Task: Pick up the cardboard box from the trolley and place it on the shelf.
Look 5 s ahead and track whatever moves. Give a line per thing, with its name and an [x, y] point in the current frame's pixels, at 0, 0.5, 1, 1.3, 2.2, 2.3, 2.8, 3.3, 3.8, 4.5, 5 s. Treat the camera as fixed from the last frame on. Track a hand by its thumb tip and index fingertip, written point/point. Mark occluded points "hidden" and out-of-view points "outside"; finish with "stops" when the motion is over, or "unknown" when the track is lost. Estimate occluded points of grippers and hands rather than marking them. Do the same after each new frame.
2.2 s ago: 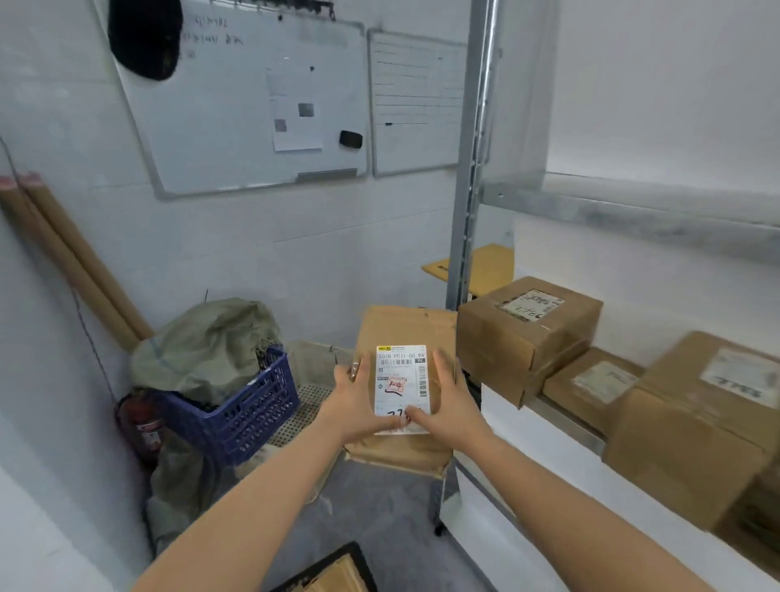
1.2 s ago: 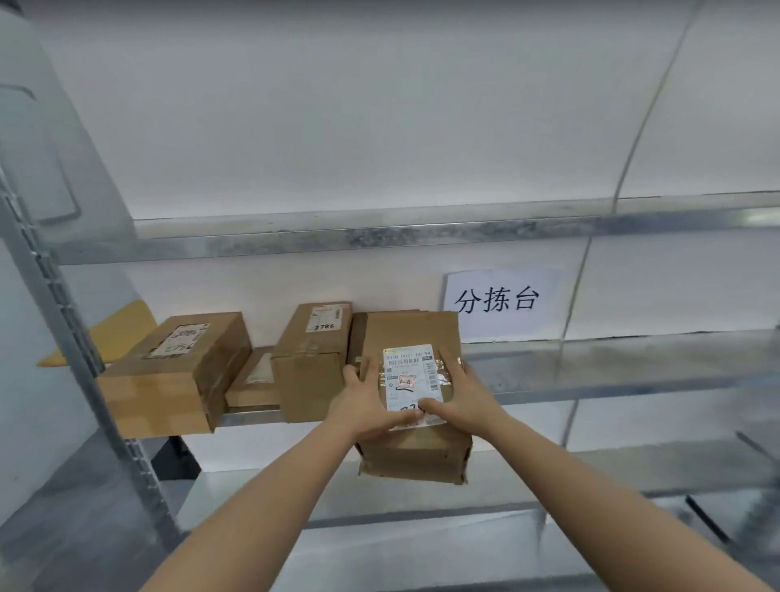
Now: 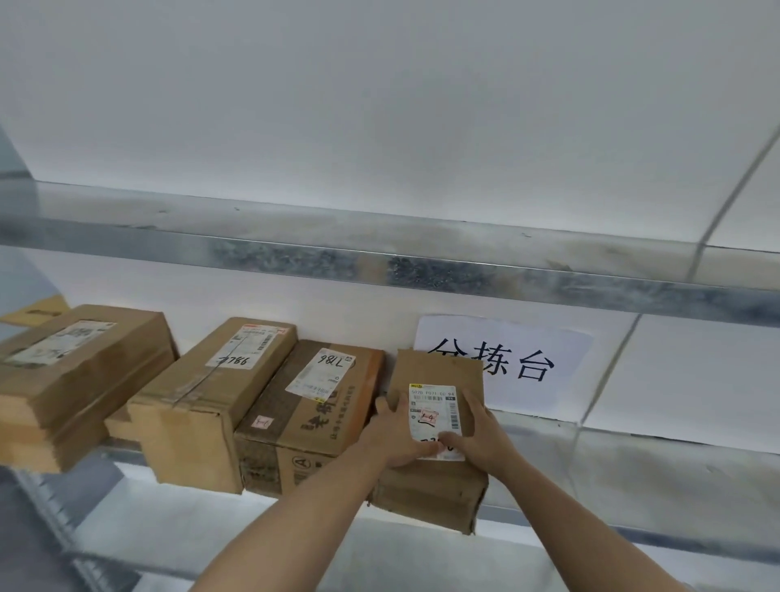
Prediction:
cardboard box with yellow-cornered label marked 7786: [433, 437] [425, 432] [417, 432] [408, 442] stops
left hand: [451, 446]/[413, 392] [426, 416]/[398, 388] [414, 408]/[392, 388] [389, 420]/[369, 382] outside outside unknown
right hand: [437, 434]/[464, 387] [430, 417]/[449, 385] [430, 409]/[449, 379] [402, 409]/[420, 368] outside outside outside outside outside outside outside

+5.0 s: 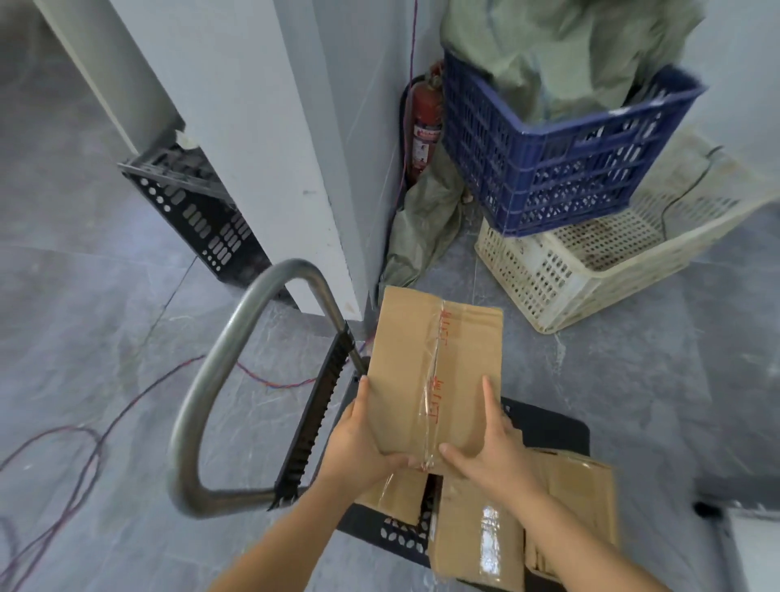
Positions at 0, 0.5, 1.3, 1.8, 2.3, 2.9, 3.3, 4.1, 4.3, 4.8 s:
left hand: [422, 458]/[364, 369] [642, 354]/[458, 126] unknown
right hand: [436, 442]/[491, 369] [719, 309]/outside unknown

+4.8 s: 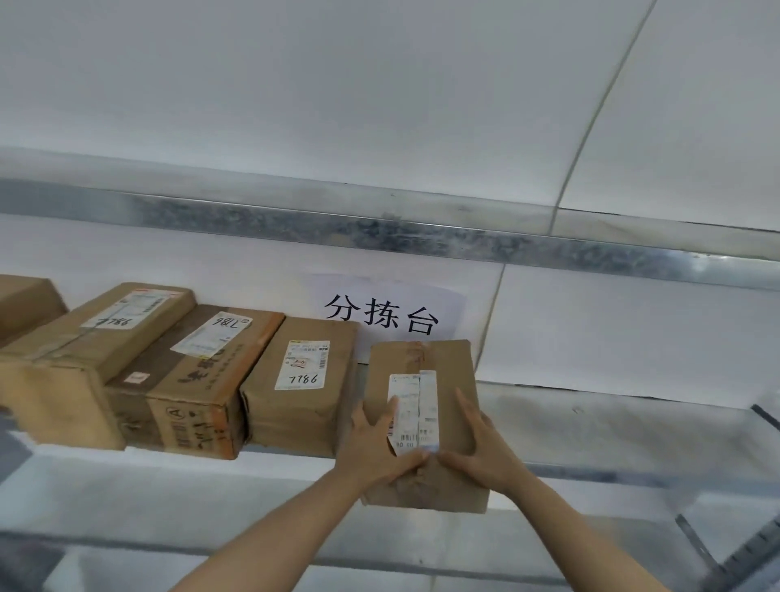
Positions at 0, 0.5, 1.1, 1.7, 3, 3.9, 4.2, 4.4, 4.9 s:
cardboard box with red-printed tape: [423, 421] [403, 405] [399, 401] [394, 420] stops
left hand: [430, 449]/[392, 391] [406, 413]/[378, 379] [393, 407]/[367, 379] [331, 389]/[314, 364] unknown
right hand: [431, 449]/[458, 384] [409, 415]/[430, 381] [401, 410]/[422, 380] [349, 381]/[368, 343] outside outside outside outside outside

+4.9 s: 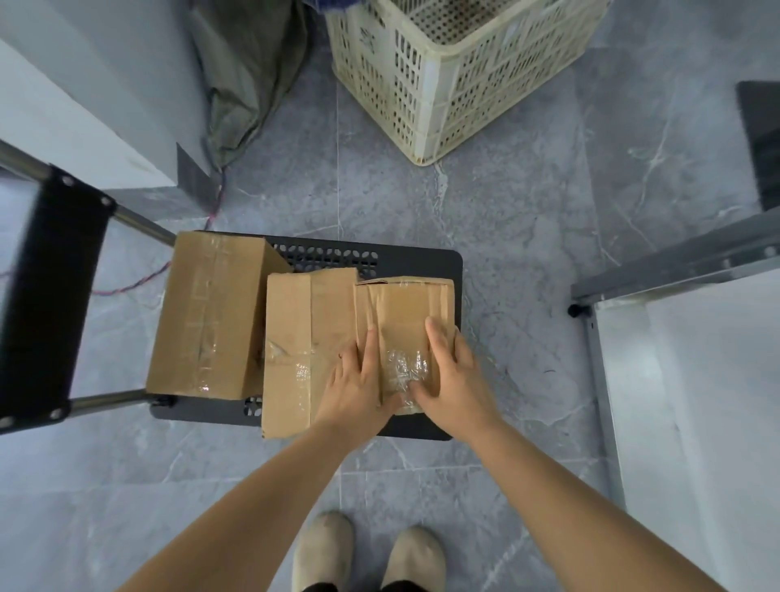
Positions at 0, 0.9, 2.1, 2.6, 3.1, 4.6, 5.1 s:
creased cardboard box with clear tape: [406, 342] [612, 116] hidden hidden hidden hidden hidden

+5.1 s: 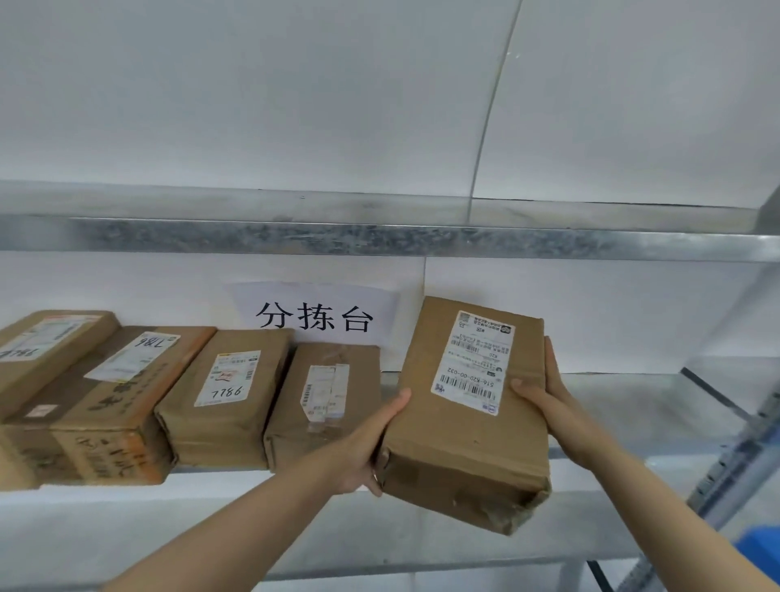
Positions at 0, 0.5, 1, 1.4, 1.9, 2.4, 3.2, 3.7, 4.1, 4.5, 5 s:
creased cardboard box with clear tape: [469, 409] [461, 401] [437, 399] [430, 395] [425, 394] [425, 394] hidden hidden hidden hidden hidden
left hand: [408, 392]/[418, 414] [447, 394]/[409, 343] [418, 386]/[395, 354] [406, 377]/[388, 354] [337, 392]/[321, 378] [155, 436]/[143, 403] outside unknown
right hand: [504, 375]/[536, 331] [490, 365]/[492, 339] [446, 374]/[460, 348] [440, 367]/[452, 344] [416, 369]/[414, 351] [197, 403]/[210, 358] outside outside outside outside outside

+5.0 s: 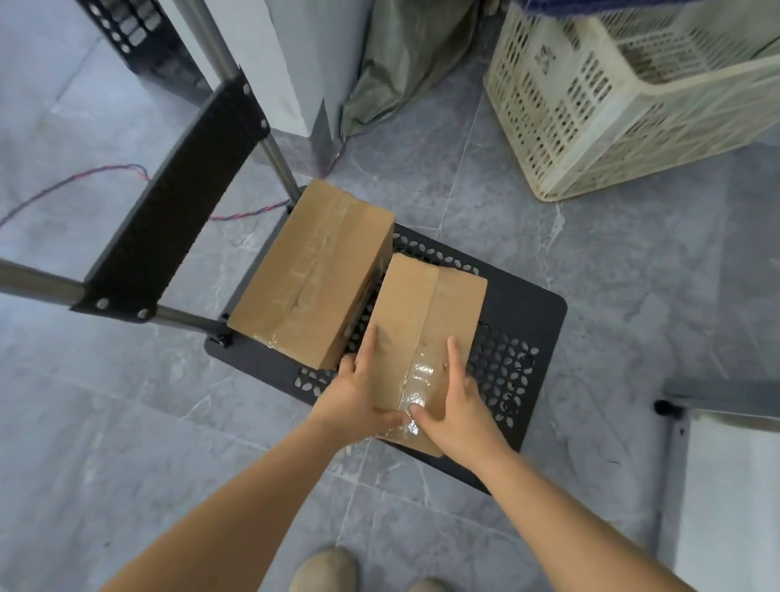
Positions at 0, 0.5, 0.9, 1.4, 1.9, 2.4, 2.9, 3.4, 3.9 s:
cardboard box with shipping label and small red sticker: [420, 348] [459, 305] [601, 96] hidden hidden hidden hidden hidden hidden
left hand: [411, 415]/[369, 319] [469, 410]/[396, 259] unknown
right hand: [408, 405]/[455, 332] [457, 377]/[533, 272] unknown

